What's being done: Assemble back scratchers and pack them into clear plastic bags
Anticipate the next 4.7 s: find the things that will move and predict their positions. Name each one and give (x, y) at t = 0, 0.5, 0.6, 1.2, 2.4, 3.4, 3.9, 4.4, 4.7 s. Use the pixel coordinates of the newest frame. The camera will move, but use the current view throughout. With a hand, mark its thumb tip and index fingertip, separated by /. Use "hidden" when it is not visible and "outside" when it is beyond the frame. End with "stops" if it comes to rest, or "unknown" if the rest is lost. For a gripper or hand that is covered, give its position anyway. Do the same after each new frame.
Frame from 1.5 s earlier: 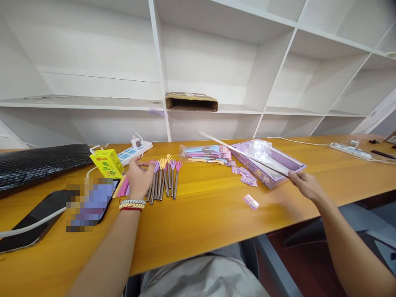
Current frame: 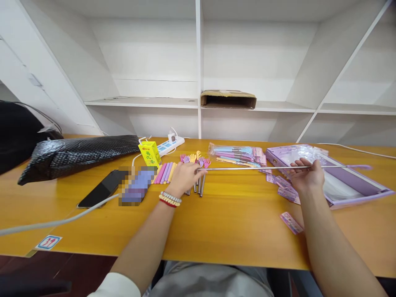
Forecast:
telescopic metal back scratcher with purple claw: (282, 168) (241, 163) (238, 162) (242, 165) (224, 162) (240, 178) (240, 179) (242, 178) (247, 175)
left hand: (204, 171)/(200, 172) (177, 159)/(171, 155) (177, 158)/(170, 154) (161, 157)/(155, 150) (178, 156)/(174, 158) (226, 187)/(223, 190) (230, 195)/(220, 199) (194, 163)/(194, 164) (172, 164)/(170, 162)
right hand: (316, 162)/(302, 160) (331, 167)/(326, 164) (327, 167)/(329, 165) (336, 171)/(331, 174) unknown

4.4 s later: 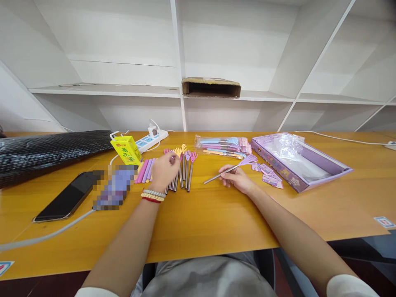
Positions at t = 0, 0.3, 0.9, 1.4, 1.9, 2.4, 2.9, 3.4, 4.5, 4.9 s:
telescopic metal back scratcher with purple claw: (229, 170) (233, 167) (231, 164) (247, 161) (259, 161) (242, 151) (238, 161) (243, 161) (242, 159) (236, 164)
left hand: (178, 159)/(178, 159) (154, 162)/(152, 159) (149, 167)/(147, 165) (148, 163)/(147, 162) (147, 163)/(148, 163) (148, 163)/(148, 163) (145, 164)/(146, 163) (146, 162)/(147, 163) (146, 163)/(147, 163) (153, 161)/(154, 156)
right hand: (222, 175)/(220, 172) (225, 168)/(221, 164) (236, 157)/(228, 159) (238, 159)/(237, 154) (248, 151)/(248, 160) (233, 161)/(237, 164) (250, 158)/(232, 158) (236, 162)/(232, 156) (234, 163)/(234, 162) (240, 159)/(232, 161)

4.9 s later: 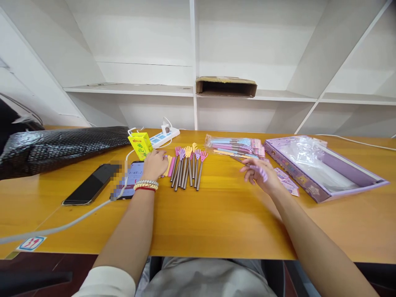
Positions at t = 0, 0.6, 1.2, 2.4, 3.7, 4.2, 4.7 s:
telescopic metal back scratcher with purple claw: (249, 166) (252, 161) (264, 161) (258, 159) (249, 157) (250, 166) (250, 166)
purple handle sleeve: hidden hidden hidden (174, 156) (221, 180) (217, 180) (217, 181)
left hand: (165, 157)/(166, 152) (167, 157)/(168, 159) (165, 156)/(167, 154) (188, 153)/(185, 151) (227, 183)/(230, 177) stops
right hand: (254, 161)/(244, 163) (252, 161)/(249, 158) (260, 152)/(261, 162) (255, 160)/(257, 152) (244, 160)/(239, 171) (239, 163)/(237, 170) (234, 170)/(234, 175)

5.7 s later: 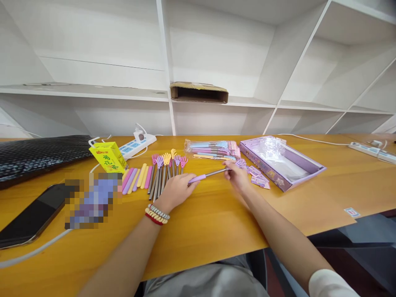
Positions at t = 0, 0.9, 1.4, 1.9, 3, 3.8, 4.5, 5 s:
telescopic metal back scratcher with purple claw: (217, 172) (202, 185) (193, 186) (196, 184) (211, 160) (217, 160) (210, 159) (200, 174)
purple handle sleeve: (196, 180) (187, 184) (168, 191) (166, 196) (137, 174) (140, 168) (167, 173) (184, 176)
left hand: (198, 182)/(197, 182) (193, 186)/(177, 188) (204, 188)/(200, 185) (198, 184)/(193, 188) (167, 171)/(165, 168) (161, 166)/(159, 168) unknown
right hand: (227, 163)/(225, 165) (210, 185)/(212, 186) (215, 185)/(208, 178) (214, 178)/(221, 177) (279, 144)/(275, 147) (282, 148)/(279, 154) (296, 153)/(297, 157) (217, 169)/(218, 172)

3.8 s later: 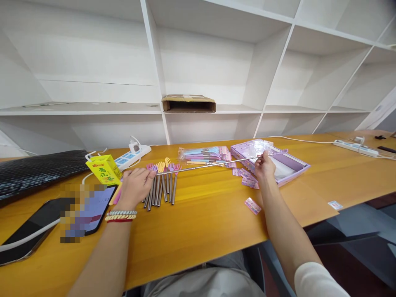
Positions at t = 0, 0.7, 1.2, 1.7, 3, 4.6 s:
telescopic metal back scratcher with purple claw: (207, 166) (203, 165) (191, 180) (194, 170) stops
purple handle sleeve: (135, 178) (160, 181) (177, 182) (179, 168) (119, 178) hidden
right hand: (266, 150)/(264, 156) (279, 154)/(280, 157) (207, 173)/(208, 176) (209, 170)/(210, 170) (279, 148)/(277, 154) (257, 158)/(255, 159)

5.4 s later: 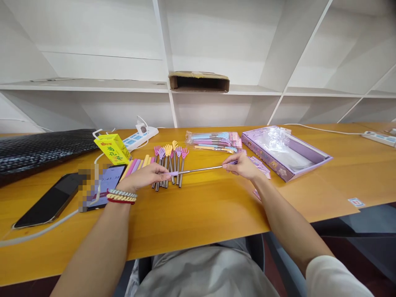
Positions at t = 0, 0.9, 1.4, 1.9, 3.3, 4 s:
telescopic metal back scratcher with purple claw: (201, 170) (191, 177) (189, 173) (205, 149) (206, 158) (204, 170)
purple handle sleeve: (166, 175) (170, 180) (169, 175) (129, 156) (171, 163) (194, 176)
left hand: (172, 175)/(169, 182) (186, 176)/(184, 179) (199, 175)/(196, 176) (160, 155)/(159, 155) (168, 166)/(164, 168) (198, 177)/(195, 176)
right hand: (224, 167)/(223, 167) (204, 175)/(203, 176) (207, 171)/(209, 168) (281, 137)/(285, 135) (243, 147)/(242, 153) (221, 158)/(222, 154)

